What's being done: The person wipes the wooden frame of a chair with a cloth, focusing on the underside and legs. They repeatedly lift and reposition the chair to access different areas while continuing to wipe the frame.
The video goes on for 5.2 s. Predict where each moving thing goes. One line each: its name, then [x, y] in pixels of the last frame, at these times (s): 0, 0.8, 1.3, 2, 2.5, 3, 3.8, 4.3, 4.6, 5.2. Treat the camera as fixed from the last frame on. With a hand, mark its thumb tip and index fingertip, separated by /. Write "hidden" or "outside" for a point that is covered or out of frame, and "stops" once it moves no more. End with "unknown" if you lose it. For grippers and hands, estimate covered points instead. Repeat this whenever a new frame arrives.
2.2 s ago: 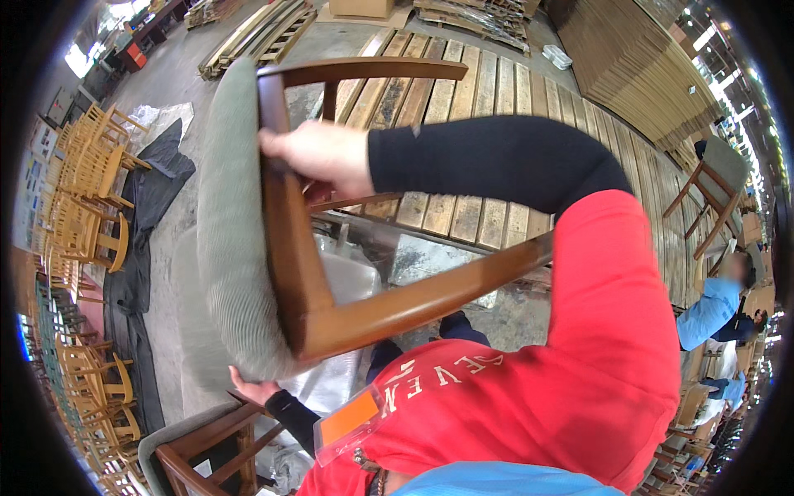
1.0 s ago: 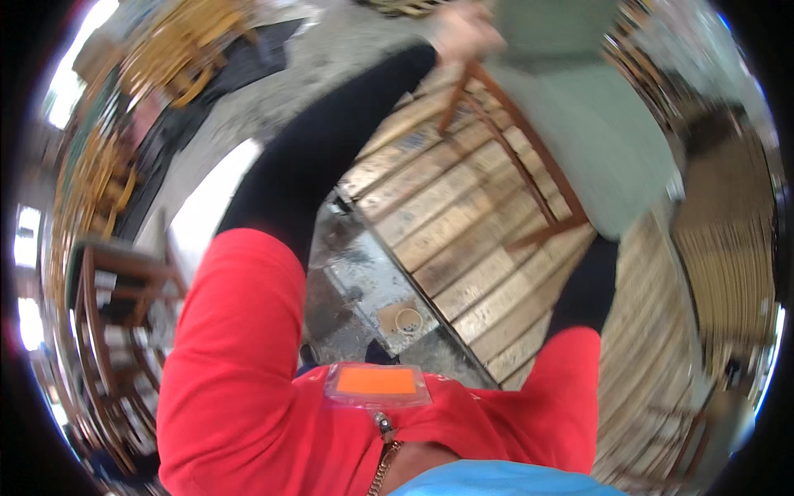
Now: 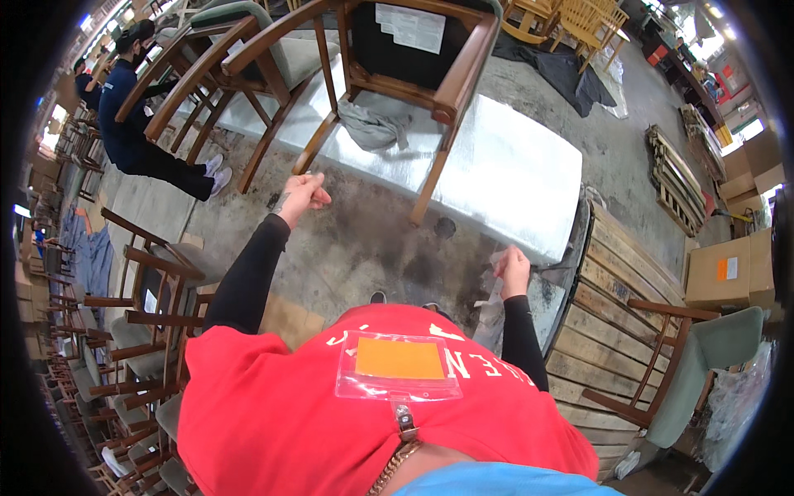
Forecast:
wooden chair with green upholstery: [397, 62] [398, 46] [488, 70] [572, 119] [572, 114] [564, 121] [577, 117] [577, 110] [575, 102] [558, 96]
gray cloth: [372, 125] [372, 125] [372, 125] [372, 125] [472, 193] [423, 215] [541, 91] [496, 72] [484, 140] [267, 108]
left hand: [322, 173]/[320, 192] [259, 48]/[264, 51] [340, 79]/[341, 74] [490, 122]/[477, 112] [496, 130]/[483, 113] [503, 127]/[479, 109] [504, 113]/[488, 117] [417, 146]/[426, 146] [211, 136]/[218, 143] [150, 94]/[140, 85]
right hand: [512, 243]/[505, 258] [482, 45]/[473, 50] [593, 104]/[582, 103] [576, 181]/[563, 176] [479, 190]/[486, 181] [435, 222]/[432, 207] [546, 110]/[545, 94] [518, 66]/[510, 51] [504, 102]/[478, 99] [230, 65]/[228, 75]

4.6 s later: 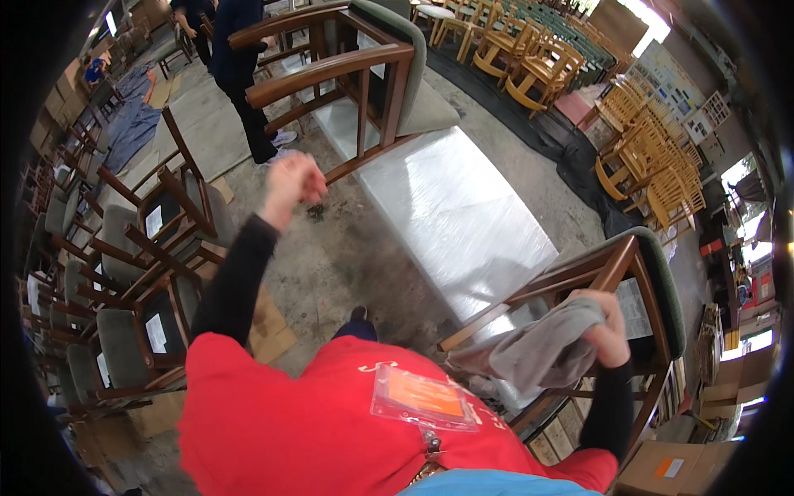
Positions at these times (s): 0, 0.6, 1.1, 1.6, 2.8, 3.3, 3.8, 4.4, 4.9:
wooden chair with green upholstery: [627, 322] [616, 307] stops
wooden chair with green upholstery: [372, 81] [370, 70] [374, 65] [470, 160] [510, 196] [504, 183] [508, 182] [513, 184] [514, 189]
gray cloth: [546, 347] [356, 112] [337, 133] [516, 219] [499, 108] [484, 119] [428, 169] [424, 184] [580, 193]
left hand: [312, 160]/[315, 173] [275, 46]/[272, 29] [263, 52]/[265, 47] [331, 94]/[345, 89] [407, 116]/[425, 95] [397, 113]/[423, 91] [396, 105]/[415, 86] [405, 102]/[419, 85] [393, 100]/[421, 84]
right hand: [582, 337]/[565, 315] [367, 91]/[358, 97] [362, 91]/[363, 91] [559, 230]/[523, 194] [489, 110]/[510, 102] [435, 126]/[474, 115] [414, 161]/[440, 159] [416, 177]/[436, 177] [577, 235]/[593, 254]

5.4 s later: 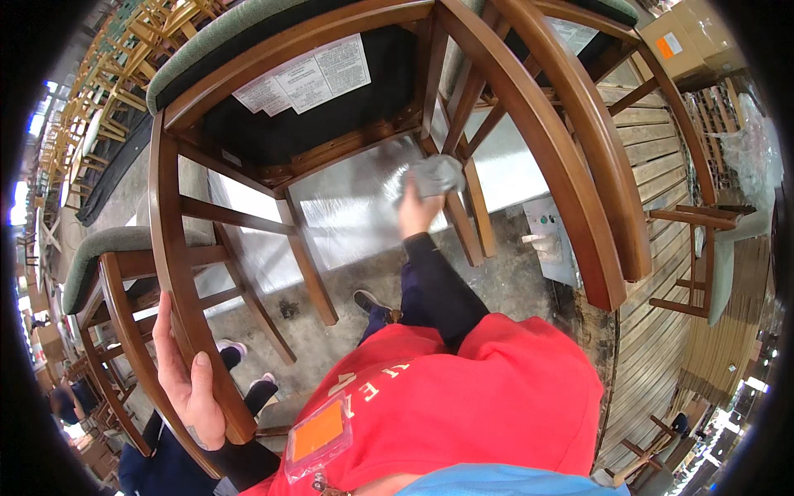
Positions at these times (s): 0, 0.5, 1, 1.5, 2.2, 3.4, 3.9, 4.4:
wooden chair with green upholstery: [323, 124] [322, 123] [324, 121] [313, 111] [321, 120] [263, 164] [258, 158] [279, 148]
gray cloth: [428, 179] [432, 97] [423, 68] [236, 81] [351, 58] [415, 6] [162, 183] [169, 176]
left hand: [200, 355]/[159, 296] [203, 365]/[161, 309] [214, 375]/[170, 296] [216, 381]/[174, 303] [216, 376]/[176, 297] [220, 361]/[185, 293] [218, 355]/[174, 288] [217, 357]/[135, 301]
right hand: [407, 170]/[430, 161] [420, 81]/[421, 83] [375, 66]/[429, 53] [237, 123]/[232, 68] [271, 88]/[320, 34] [389, 15]/outside [185, 210]/[146, 189] [134, 176]/[156, 144]

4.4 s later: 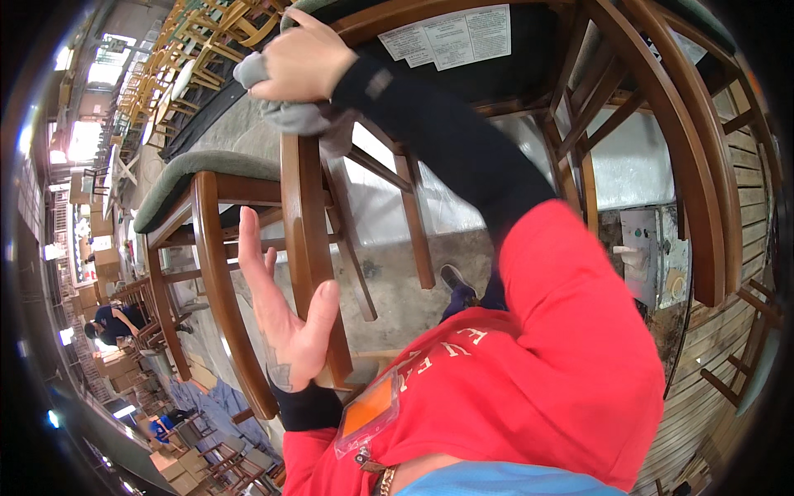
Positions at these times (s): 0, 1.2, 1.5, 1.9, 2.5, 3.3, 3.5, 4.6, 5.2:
wooden chair with green upholstery: [453, 87] [426, 86] [416, 89] [394, 101] [429, 97] [477, 85] [485, 85] [479, 86] [467, 87]
gray cloth: [295, 105] [344, 98] [414, 121] [351, 93] [461, 144] [462, 128] [544, 107] [545, 104] [501, 124]
left hand: [335, 285]/[243, 212] [342, 300]/[284, 217] [344, 307]/[285, 218] [348, 315]/[291, 220] [341, 315]/[283, 225] [335, 301]/[281, 219] [338, 297]/[298, 214] [335, 301]/[291, 222] [336, 303]/[300, 224]
right hand: [256, 99]/[283, 73] [362, 123]/[343, 116] [382, 139]/[361, 128] [356, 119]/[336, 111] [470, 148]/[451, 139] [441, 149]/[466, 119] [530, 93]/[567, 105] [540, 97]/[554, 104] [527, 106]/[509, 108]

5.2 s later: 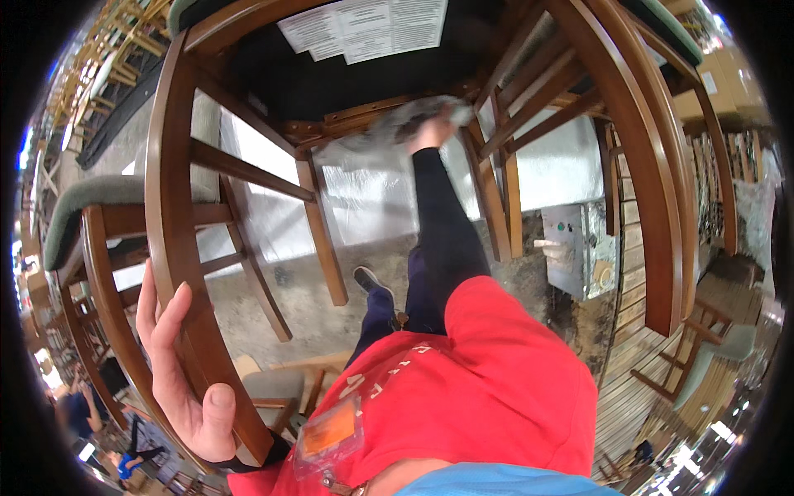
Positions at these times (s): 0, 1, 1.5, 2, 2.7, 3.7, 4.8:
wooden chair with green upholstery: [372, 87] [342, 75] [319, 77] [278, 92] [241, 115] [378, 69] [357, 78]
gray cloth: [416, 122] [331, 133] [322, 128] [316, 125] [307, 143] [459, 95] [450, 74]
left hand: [224, 395]/[174, 284] [229, 390]/[190, 284] [221, 394]/[189, 287] [238, 390]/[200, 290] [233, 400]/[195, 286] [220, 377]/[179, 269] [227, 370]/[184, 272]
right hand: [447, 102]/[427, 103] [329, 153]/[344, 137] [311, 163]/[321, 135] [315, 146]/[323, 123] [315, 174]/[303, 152] [451, 121]/[462, 98] [434, 96]/[461, 68]

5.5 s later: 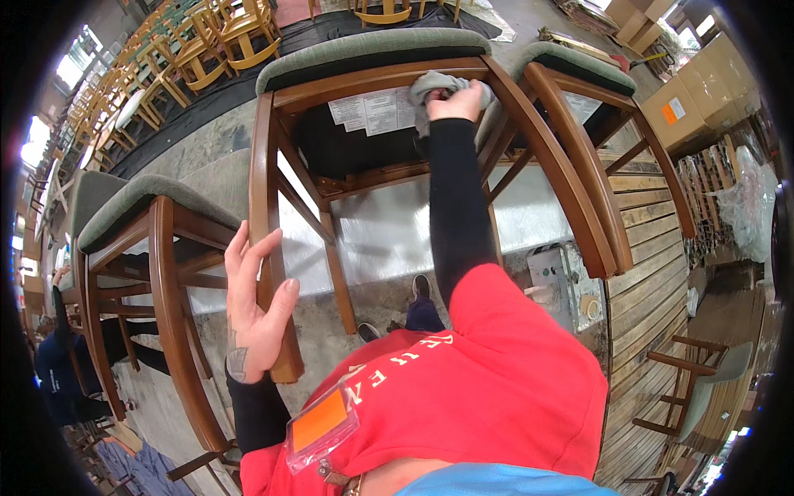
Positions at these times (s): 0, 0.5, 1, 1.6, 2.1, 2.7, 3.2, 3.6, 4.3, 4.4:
wooden chair with green upholstery: [378, 149] [375, 145] [365, 144] [353, 149] [345, 157] [344, 160] [356, 146] [366, 147] [397, 170] [429, 170]
gray cloth: [440, 92] [424, 93] [421, 94] [371, 63] [332, 96] [286, 107] [352, 194] [403, 177] [384, 219] [360, 241]
left hand: [293, 292]/[278, 238] [291, 299]/[274, 242] [298, 295]/[281, 242] [301, 290]/[282, 238] [298, 291]/[277, 241] [290, 302]/[262, 238] [290, 302]/[256, 247] [291, 300]/[258, 247] [268, 305]/[263, 240] [265, 296]/[262, 234]
right hand: [473, 80]/[458, 77] [447, 79]/[421, 71] [421, 72]/[398, 74] [345, 72]/[379, 70] [339, 97]/[349, 74] [284, 153]/[283, 117] [360, 221]/[349, 210] [369, 192]/[388, 171] [376, 252]/[381, 228] [360, 264]/[366, 238]

